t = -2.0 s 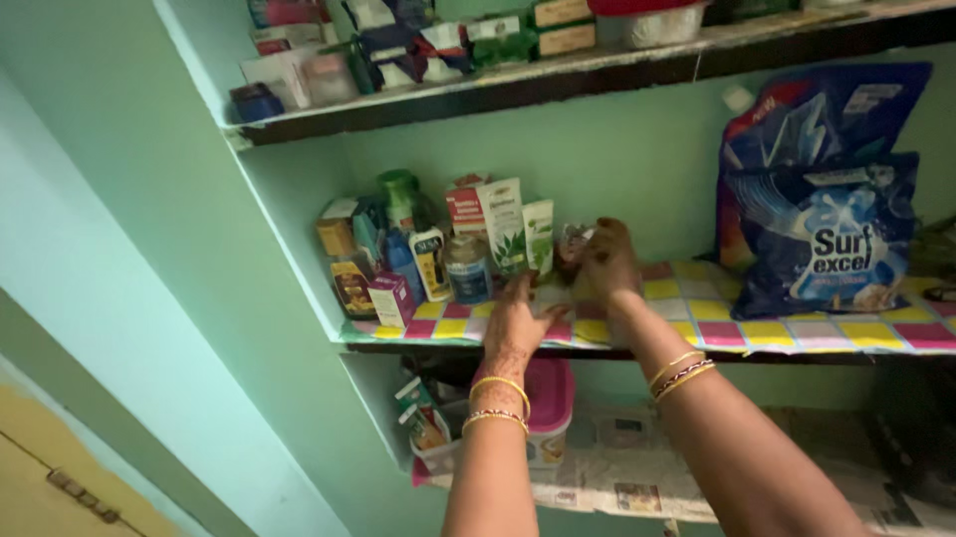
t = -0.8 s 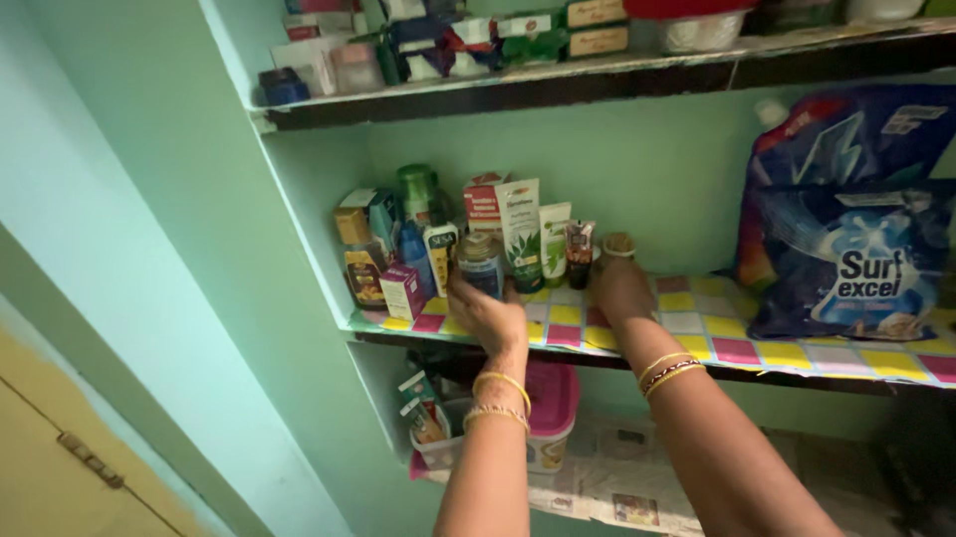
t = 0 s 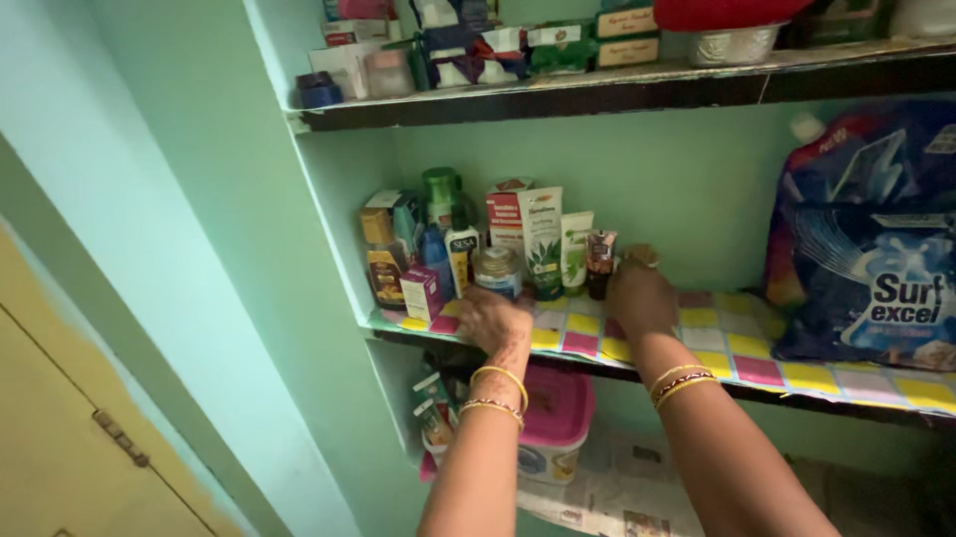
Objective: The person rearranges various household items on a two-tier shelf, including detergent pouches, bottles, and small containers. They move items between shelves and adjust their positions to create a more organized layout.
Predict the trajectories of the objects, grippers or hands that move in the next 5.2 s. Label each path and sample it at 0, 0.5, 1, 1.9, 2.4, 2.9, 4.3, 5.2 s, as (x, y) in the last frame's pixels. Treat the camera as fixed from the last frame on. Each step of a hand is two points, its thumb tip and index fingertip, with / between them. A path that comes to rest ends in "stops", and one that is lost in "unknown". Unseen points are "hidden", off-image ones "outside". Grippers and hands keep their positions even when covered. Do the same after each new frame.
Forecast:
large white Himalaya face wash tube: (542, 242) (542, 242) (548, 241) (590, 255) (685, 241) (693, 235) (744, 208) (744, 208)
small dark tube with black cap: (600, 261) (600, 261) (600, 261) (600, 261) (600, 261) (600, 261) (720, 262) (677, 285)
glass jar with blue label: (497, 276) (461, 282) (464, 290) stops
left hand: (524, 299)/(469, 290) (481, 315)/(441, 296) (561, 287)/(537, 276) (570, 284)/(564, 281) (569, 296)/(564, 298) (570, 300)/(564, 298) (570, 303)/(564, 302) (591, 284)/(570, 279)
right hand: (616, 274)/(621, 276) (613, 276)/(619, 278) (616, 268)/(629, 261) (595, 282)/(595, 262) (688, 253)/(692, 243) (691, 274)/(693, 253) (727, 265)/(738, 250) (686, 304)/(690, 291)

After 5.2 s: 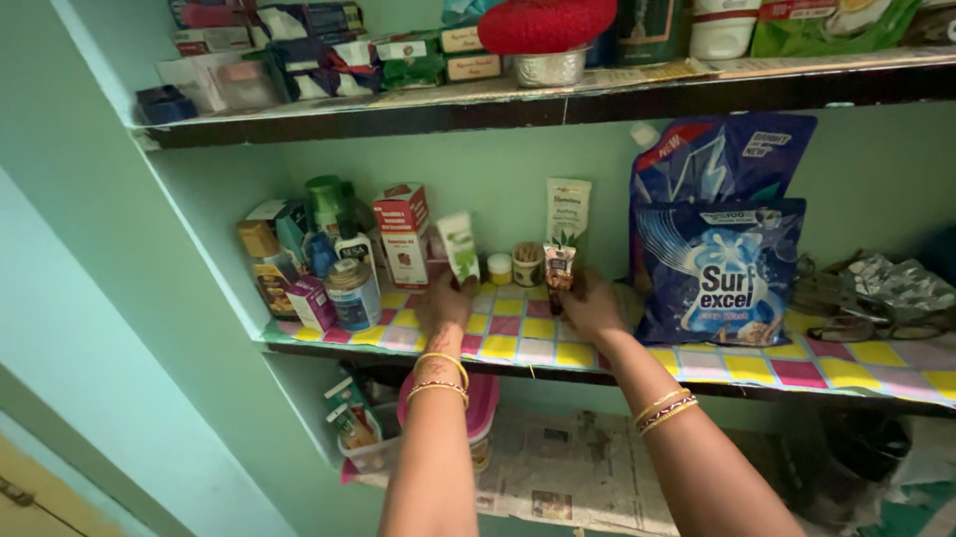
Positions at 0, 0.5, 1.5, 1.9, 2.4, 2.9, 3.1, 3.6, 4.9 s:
small white and green tube: (459, 249) (577, 256) (570, 235) (564, 229) stops
small yellow jar with white lid: (499, 268) (499, 268) (499, 268) (499, 268) (499, 268) (467, 275) (455, 277) (425, 283) hidden
small pink jar: (443, 241) (443, 241) (443, 241) (443, 241) (443, 241) (443, 241) (443, 241) (443, 241) (443, 266)
left hand: (476, 280)/(459, 276) (570, 295)/(558, 284) (551, 291)/(543, 275) (556, 289)/(547, 276) (551, 290)/(543, 284) (505, 269)/(497, 255) (508, 273)/(500, 267) (438, 296)/(413, 291) (455, 281)/(445, 275)
right hand: (562, 293)/(566, 281) (585, 281)/(589, 266) (569, 275)/(583, 272) (569, 282)/(574, 276) (569, 283)/(570, 287) (571, 287)/(565, 277) (572, 291)/(570, 286) stops

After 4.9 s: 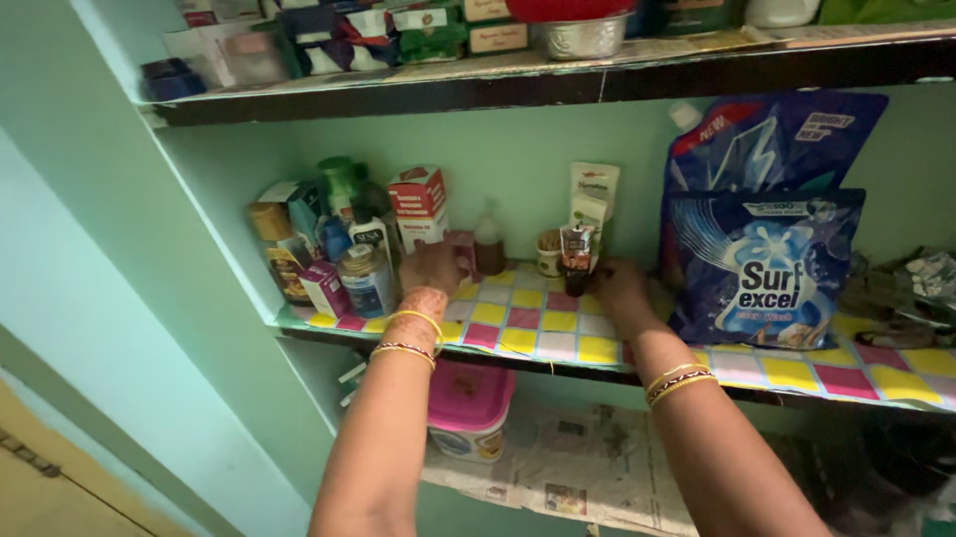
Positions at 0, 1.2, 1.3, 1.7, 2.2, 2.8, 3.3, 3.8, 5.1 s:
large white Himalaya face wash tube: (593, 195) (593, 195) (593, 195) (593, 195) (593, 195) (568, 190) (560, 190) stops
small white and green tube: (587, 216) (587, 216) (587, 216) (587, 216) (587, 216) (577, 219) (566, 217) (557, 214) (556, 216)
small dark tube with black cap: (577, 258) (577, 258) (577, 258) (577, 258) (577, 258) (572, 255) (565, 251) (557, 254) (546, 255)
small cup of sticks: (550, 252) (550, 252) (550, 252) (547, 247) (518, 257) stops
left hand: (467, 270)/(458, 263) (458, 237)/(448, 228) (458, 233)/(447, 224) (539, 254)/(538, 242) (505, 257)/(490, 243) (569, 286)/(545, 278) (564, 289)/(544, 274) (553, 285)/(540, 270) (547, 289)/(531, 283)
right hand: (593, 276)/(590, 278) (590, 283)/(589, 274) (590, 282)/(592, 274) (598, 274)/(593, 267) (603, 264)/(604, 250) (586, 272)/(588, 265) (575, 269)/(574, 267) (571, 283)/(573, 269) (572, 276)/(575, 271)

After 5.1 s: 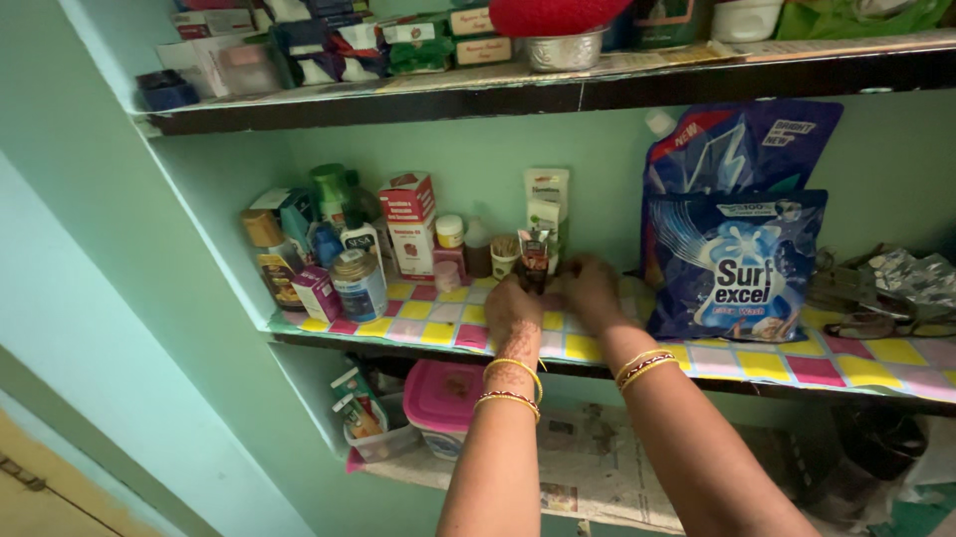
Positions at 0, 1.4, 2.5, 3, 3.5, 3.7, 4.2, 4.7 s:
glass jar with blue label: (360, 286) (360, 286) (360, 286) (360, 286) (357, 289) (360, 285) (408, 274) (405, 271)
small pink jar: (447, 276) (447, 273) (474, 277) stops
left hand: (536, 291)/(521, 285) (460, 276)/(438, 267) (472, 295)/(455, 285) (483, 317)/(456, 293) (373, 310)/(338, 303) (382, 309)/(342, 306) (408, 311)/(383, 306) (341, 300)/(289, 299)
right hand: (560, 278)/(563, 273) (559, 292)/(574, 258) (547, 303)/(560, 287) (560, 315)/(547, 298) (557, 316)/(555, 301) (558, 313)/(553, 298) (559, 318)/(554, 304) (559, 319)/(547, 304)

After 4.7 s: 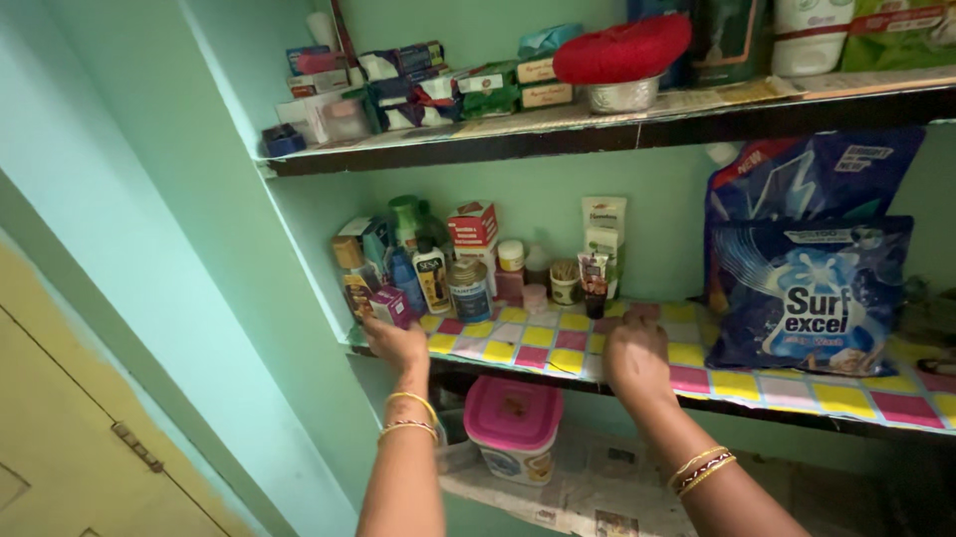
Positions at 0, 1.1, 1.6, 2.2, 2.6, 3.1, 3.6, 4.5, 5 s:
small purple and white box: (391, 309) (432, 303) stops
left hand: (411, 315)/(367, 312) (438, 319)/(415, 311) (409, 298)/(399, 304) (408, 301)/(392, 293) (416, 313)/(390, 305) (438, 307)/(425, 312) (430, 318)/(421, 318) (568, 335)/(556, 321) (572, 351)/(557, 328)
right hand: (619, 340)/(606, 325) (614, 340)/(604, 325) (615, 340)/(601, 322) (617, 338)/(608, 322) (615, 338)/(603, 320) (614, 338)/(601, 321) (613, 335)/(600, 322) (594, 394)/(575, 389) (592, 393)/(572, 380)

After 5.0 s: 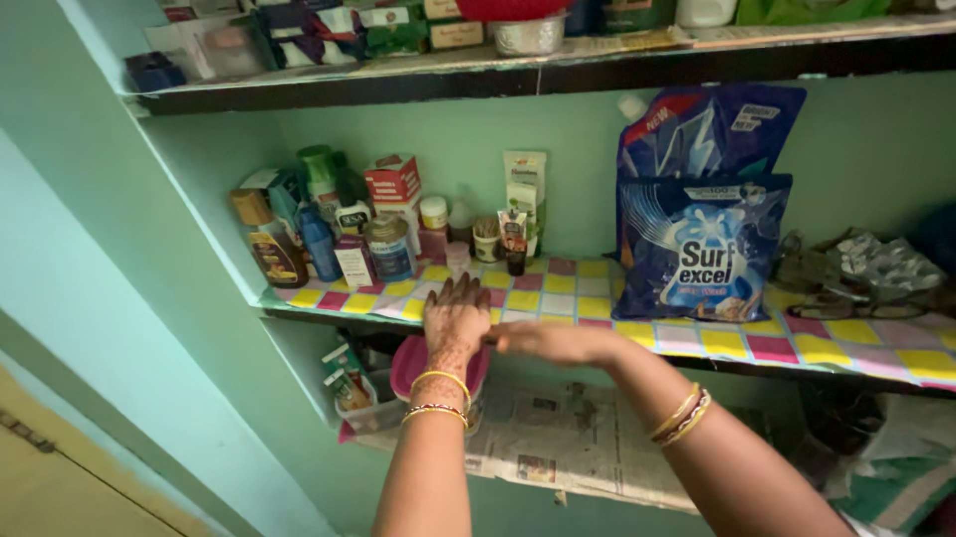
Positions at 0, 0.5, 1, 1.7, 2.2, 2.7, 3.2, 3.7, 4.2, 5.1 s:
blue Surf Excel detergent bag: (701, 249) (701, 249) (701, 249) (588, 262) (589, 262) (593, 261) (591, 263) (593, 253) (606, 244) (608, 229)
Rin Matic spouted detergent pouch: (707, 139) (707, 139) (707, 139) (707, 139) (707, 139) (721, 187) (786, 193) (766, 199) stops
left hand: (490, 307)/(477, 285) (481, 297)/(472, 281) (482, 295)/(471, 278) (530, 294)/(492, 264) (586, 296)/(545, 277) (583, 297)/(543, 276) (581, 299)/(545, 274) (579, 301)/(534, 253) (568, 304)/(540, 263) (595, 304)/(568, 259)
right hand: (504, 346)/(488, 335) (544, 307)/(531, 292) (691, 260)/(804, 222) (609, 294)/(652, 249) (744, 218)/(772, 209) (761, 221)/(760, 220) (785, 220)/(816, 207) (610, 292)/(634, 263) (634, 260)/(660, 228) (621, 267)/(659, 231)

